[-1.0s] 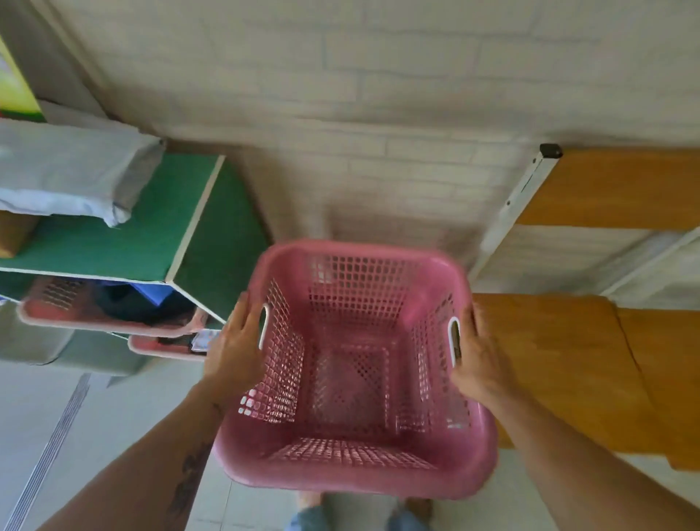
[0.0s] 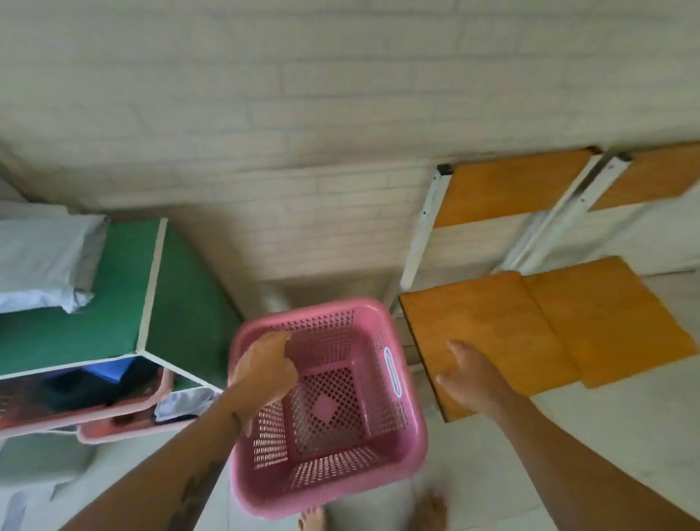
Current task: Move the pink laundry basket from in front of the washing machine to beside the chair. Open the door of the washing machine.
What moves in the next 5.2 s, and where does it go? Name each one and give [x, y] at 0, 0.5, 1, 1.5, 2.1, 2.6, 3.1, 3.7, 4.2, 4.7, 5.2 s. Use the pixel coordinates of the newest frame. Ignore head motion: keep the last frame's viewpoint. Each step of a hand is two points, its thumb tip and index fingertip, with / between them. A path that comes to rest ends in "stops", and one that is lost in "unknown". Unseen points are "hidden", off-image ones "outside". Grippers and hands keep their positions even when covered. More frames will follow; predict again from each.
left hand: [287, 361]/[303, 345] [670, 316]/[675, 297] outside outside outside outside outside outside outside outside unknown
right hand: [446, 374]/[456, 339] outside outside outside outside outside outside outside outside outside unknown

